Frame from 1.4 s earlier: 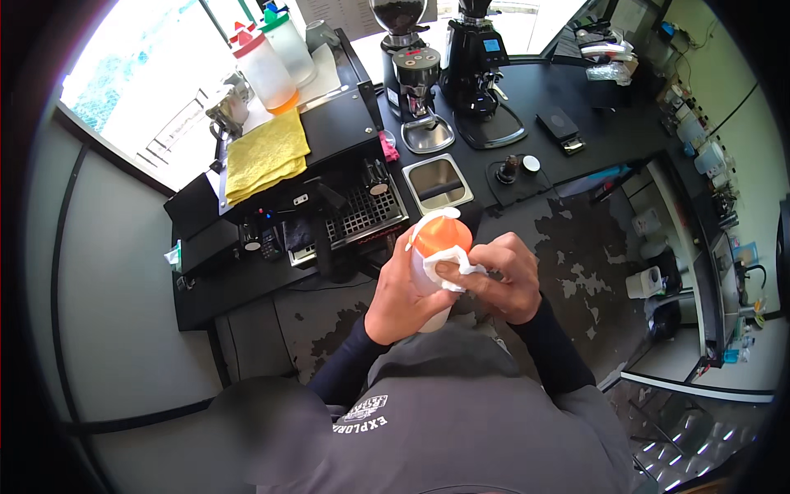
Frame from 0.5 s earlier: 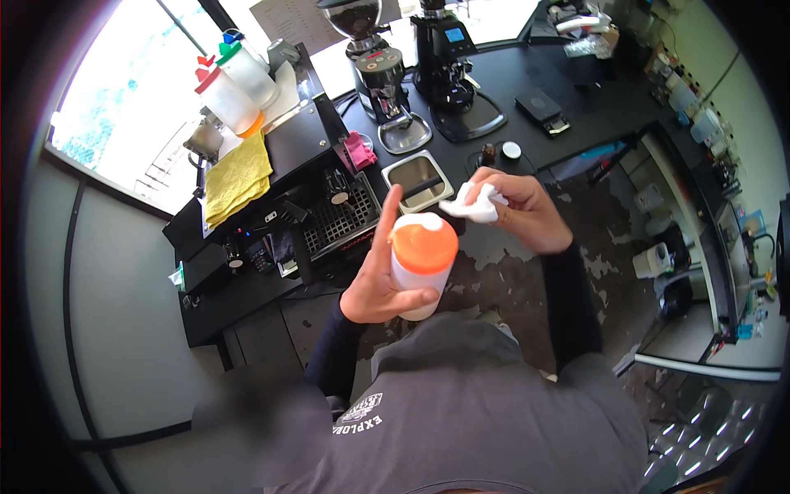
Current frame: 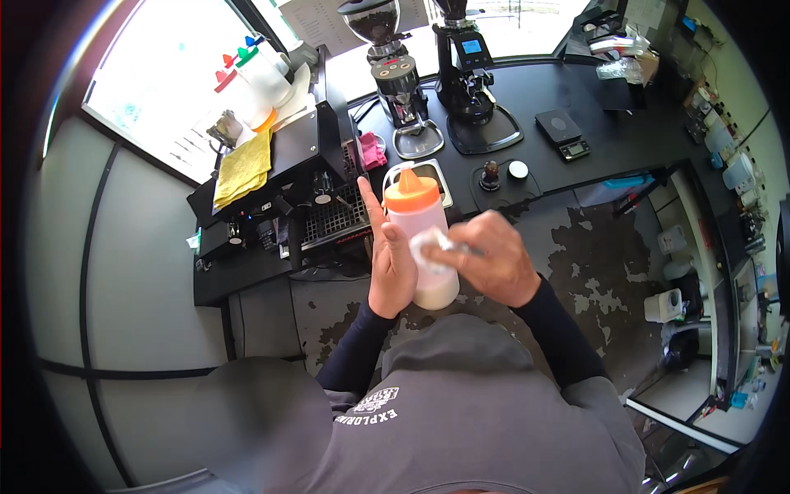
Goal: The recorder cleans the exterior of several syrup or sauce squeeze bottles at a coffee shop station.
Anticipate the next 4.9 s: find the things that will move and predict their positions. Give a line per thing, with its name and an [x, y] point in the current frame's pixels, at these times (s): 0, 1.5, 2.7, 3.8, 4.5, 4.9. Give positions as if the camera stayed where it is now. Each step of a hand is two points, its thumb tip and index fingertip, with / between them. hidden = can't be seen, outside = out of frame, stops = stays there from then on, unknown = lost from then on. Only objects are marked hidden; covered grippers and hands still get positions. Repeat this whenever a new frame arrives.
orange-capped squeeze bottle: [421, 240] [203, 91] [225, 96] stops
red-capped squeeze bottle: [230, 62] [230, 62] [245, 72] [173, 198] [259, 292] [251, 311]
white paper tissue: [431, 248] [436, 175] [453, 183] [486, 180] [375, 236] [259, 299]
left hand: [378, 221]/[362, 180] [210, 66]/[211, 61] [247, 73]/[256, 50] [131, 175]/[188, 115] [284, 309]/[257, 233] [293, 329]/[247, 273]
right hand: [455, 252]/[432, 248] [439, 179]/[439, 176] [457, 186]/[457, 183] [493, 191]/[490, 179] [380, 246]/[363, 220] [288, 304]/[255, 299]

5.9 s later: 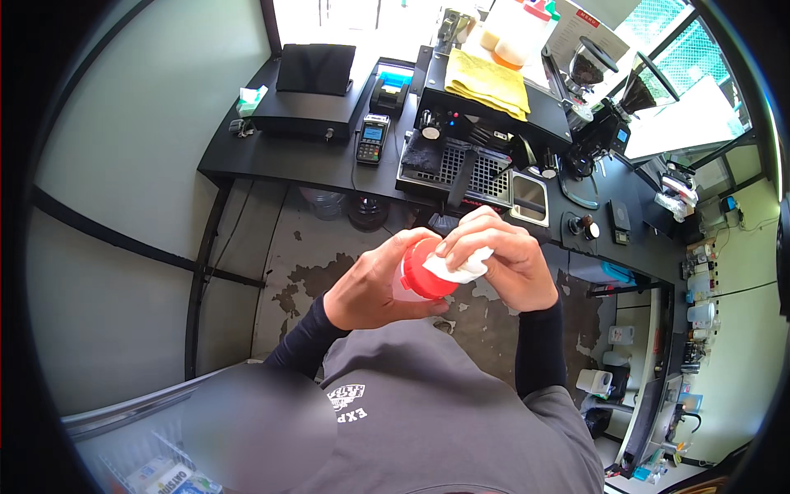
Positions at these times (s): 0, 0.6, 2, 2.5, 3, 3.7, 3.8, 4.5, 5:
red-capped squeeze bottle: [422, 272] [421, 268] [455, 253] [437, 282] [381, 314] outside outside [285, 480] [336, 493]
white paper tissue: [458, 263] [457, 229] [524, 232] [598, 122] [461, 226] outside outside outside outside
left hand: [443, 306]/[435, 234] [437, 306]/[434, 230] [475, 262]/[449, 218] [449, 270]/[388, 247] [406, 304]/[324, 310] [329, 493]/outside [336, 492]/outside [282, 444]/outside [321, 466]/outside
right hand: [464, 257]/[451, 253] [468, 226]/[474, 204] [537, 240]/[520, 209] [606, 130]/[596, 110] [484, 242]/[433, 215] outside outside [247, 489]/outside outside

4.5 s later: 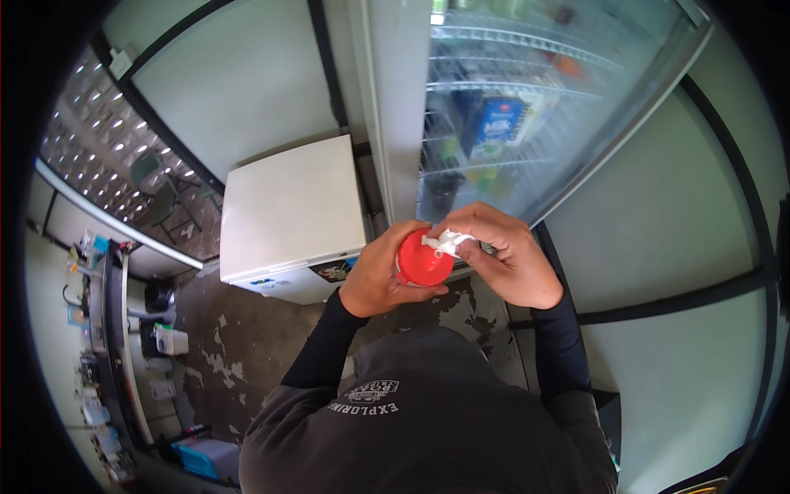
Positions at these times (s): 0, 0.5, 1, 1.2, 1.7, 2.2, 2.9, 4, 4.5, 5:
red-capped squeeze bottle: [422, 261] [367, 267] [391, 266] [398, 273] [378, 272] [385, 274] [395, 280] [360, 267] [365, 272] [371, 297]
white paper tissue: [448, 243] [377, 257] [447, 254] [440, 252] [425, 245] [414, 262] [424, 264] [387, 263] [455, 268] hidden
left hand: [438, 298]/[424, 223] [394, 298]/[369, 238] [405, 299]/[401, 242] [407, 307]/[409, 248] [389, 305]/[390, 249] [393, 307]/[396, 246] [400, 314]/[407, 252] [378, 296]/[366, 243] [382, 306]/[373, 244] [387, 334]/[377, 256]
right hand: [459, 245]/[441, 229] [405, 263]/[374, 252] [454, 255]/[466, 234] [447, 255]/[465, 231] [419, 259]/[428, 217] [412, 259]/[409, 240] [414, 267]/[423, 256] [393, 270]/[391, 255] [465, 257]/[470, 245] [391, 314]/[383, 290]

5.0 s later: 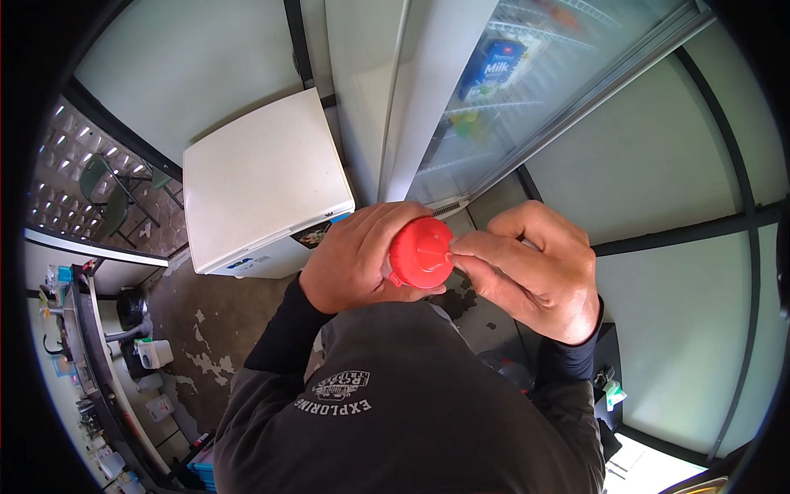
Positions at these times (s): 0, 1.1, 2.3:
red-capped squeeze bottle: [417, 254] [411, 234] [420, 121]
glass refrigerator door: [512, 80] [512, 80] [624, 40]
left hand: [436, 294]/[425, 206] [425, 272]/[408, 195] [447, 125]/[420, 60]
right hand: [464, 270]/[461, 243] [488, 215]/[497, 213] [523, 215]/[512, 204]

